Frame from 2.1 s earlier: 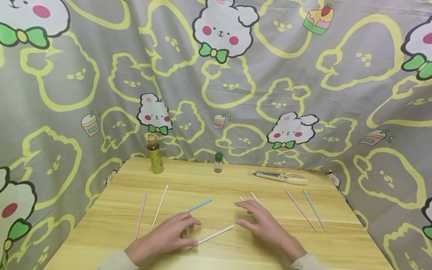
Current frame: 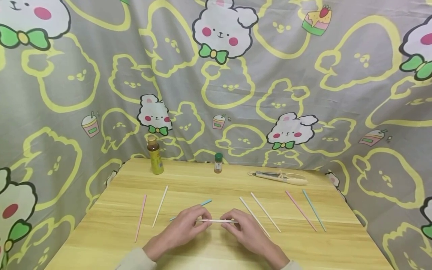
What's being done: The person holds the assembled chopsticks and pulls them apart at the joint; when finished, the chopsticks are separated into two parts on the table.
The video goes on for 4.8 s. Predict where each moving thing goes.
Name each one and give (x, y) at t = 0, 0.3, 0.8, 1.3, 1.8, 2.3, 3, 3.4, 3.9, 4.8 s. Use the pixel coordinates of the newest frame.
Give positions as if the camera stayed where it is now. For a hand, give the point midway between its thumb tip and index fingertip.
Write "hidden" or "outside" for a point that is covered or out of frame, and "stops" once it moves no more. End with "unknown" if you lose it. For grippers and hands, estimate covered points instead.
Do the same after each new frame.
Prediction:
white chopstick: (218, 221) (219, 221) (219, 220) (220, 222) (220, 222) (233, 204) (248, 185) (232, 186) (221, 189) (219, 193)
thin white chopstick half: hidden hidden hidden hidden hidden (168, 205) (187, 188) (193, 188) (196, 191) (198, 193)
left hand: (211, 225) (214, 225) (215, 224) (215, 226) (213, 227) (173, 207) (188, 191) (192, 190) (195, 194) (196, 195)

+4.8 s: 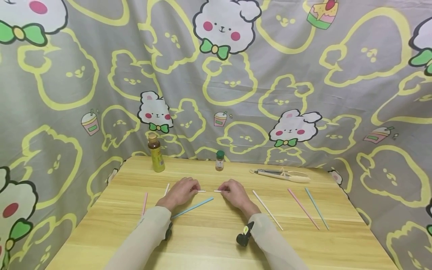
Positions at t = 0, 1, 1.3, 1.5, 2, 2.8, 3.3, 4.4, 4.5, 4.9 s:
blue chopstick: (193, 208) (193, 208) (198, 205) (197, 205) (200, 207) (214, 213) (217, 213) (236, 204) (253, 201) (251, 196)
thin blue chopstick half: hidden hidden hidden hidden hidden hidden hidden (200, 202) (182, 197) (189, 199)
left hand: (197, 193) (192, 199) (191, 208) (191, 210) (194, 210) (210, 217) (213, 216) (195, 204) (188, 201) (189, 201)
right hand: (220, 193) (210, 196) (202, 202) (201, 206) (206, 208) (218, 214) (221, 215) (242, 208) (249, 205) (249, 198)

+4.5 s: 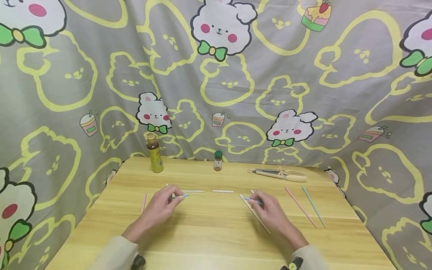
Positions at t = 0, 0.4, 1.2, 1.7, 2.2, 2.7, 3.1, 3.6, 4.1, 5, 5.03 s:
blue chopstick: (251, 200) (249, 195) (227, 192) (219, 194) stops
thin blue chopstick half: (181, 197) (188, 199) (195, 193) (198, 195) (198, 195) (198, 196) (194, 195) stops
white chopstick: (167, 185) (167, 185) (167, 185) (167, 185) (167, 185) (167, 185) (166, 190) (163, 197) (162, 198) (202, 203) (203, 203)
left hand: (186, 201) (188, 200) (192, 195) (194, 197) (194, 196) (195, 197) (187, 197) (166, 200) (161, 201) (193, 210) (194, 210)
right hand: (247, 204) (247, 197) (228, 194) (220, 197) (218, 197) (218, 198) (218, 198) (218, 197) (218, 197) (209, 200) (209, 202)

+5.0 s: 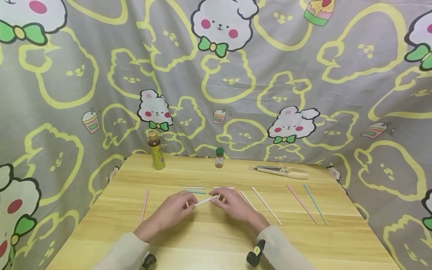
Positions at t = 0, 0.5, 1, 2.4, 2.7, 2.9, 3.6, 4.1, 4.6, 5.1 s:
white chopstick: (204, 200) (211, 207) (215, 210) (266, 196) (257, 190) (249, 186) (230, 177) (221, 179) (220, 182) (219, 183)
thin white chopstick half: hidden hidden hidden (170, 191) (177, 189) (182, 186) (192, 176) (197, 179) (200, 181) (198, 182)
left hand: (196, 207) (205, 212) (210, 215) (174, 195) (179, 192) (182, 190) (192, 179) (197, 182) stops
right hand: (210, 199) (216, 210) (220, 215) (260, 198) (256, 192) (249, 188) (230, 178) (221, 181) (219, 184) (219, 185)

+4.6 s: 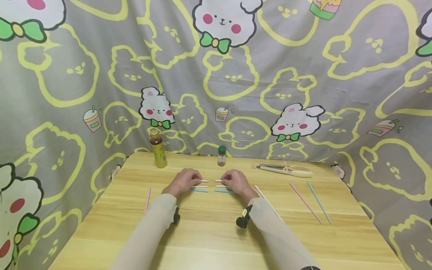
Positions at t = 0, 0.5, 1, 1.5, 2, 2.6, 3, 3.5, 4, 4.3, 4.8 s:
white chopstick: (256, 208) (256, 208) (256, 208) (256, 208) (257, 207) (252, 204) (245, 210) (234, 213) (223, 220) (227, 207) (236, 207)
left hand: (200, 182) (199, 183) (199, 184) (199, 183) (199, 183) (199, 184) (203, 182) (221, 200) (223, 219) (227, 218) (226, 222)
right hand: (222, 182) (222, 184) (224, 180) (246, 178) (259, 208) (253, 207) (242, 208) (231, 216) (229, 218) (228, 213) (232, 208)

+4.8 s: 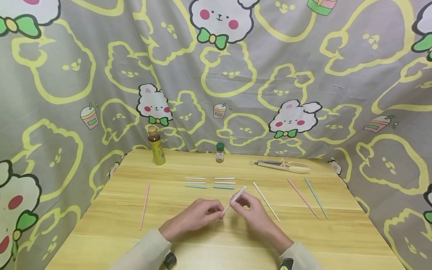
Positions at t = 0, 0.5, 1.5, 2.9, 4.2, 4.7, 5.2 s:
white chopstick: (233, 202) (229, 213) (232, 207) (223, 198) stops
thin white chopstick half: hidden hidden (210, 206) (196, 198) stops
white chopstick: (267, 202) (267, 202) (267, 202) (267, 202) (265, 201) (264, 196) (254, 199)
left hand: (224, 217) (217, 213) (208, 210) (192, 201) stops
right hand: (230, 204) (230, 212) (234, 210) (221, 200) (256, 192) (265, 196) (251, 192)

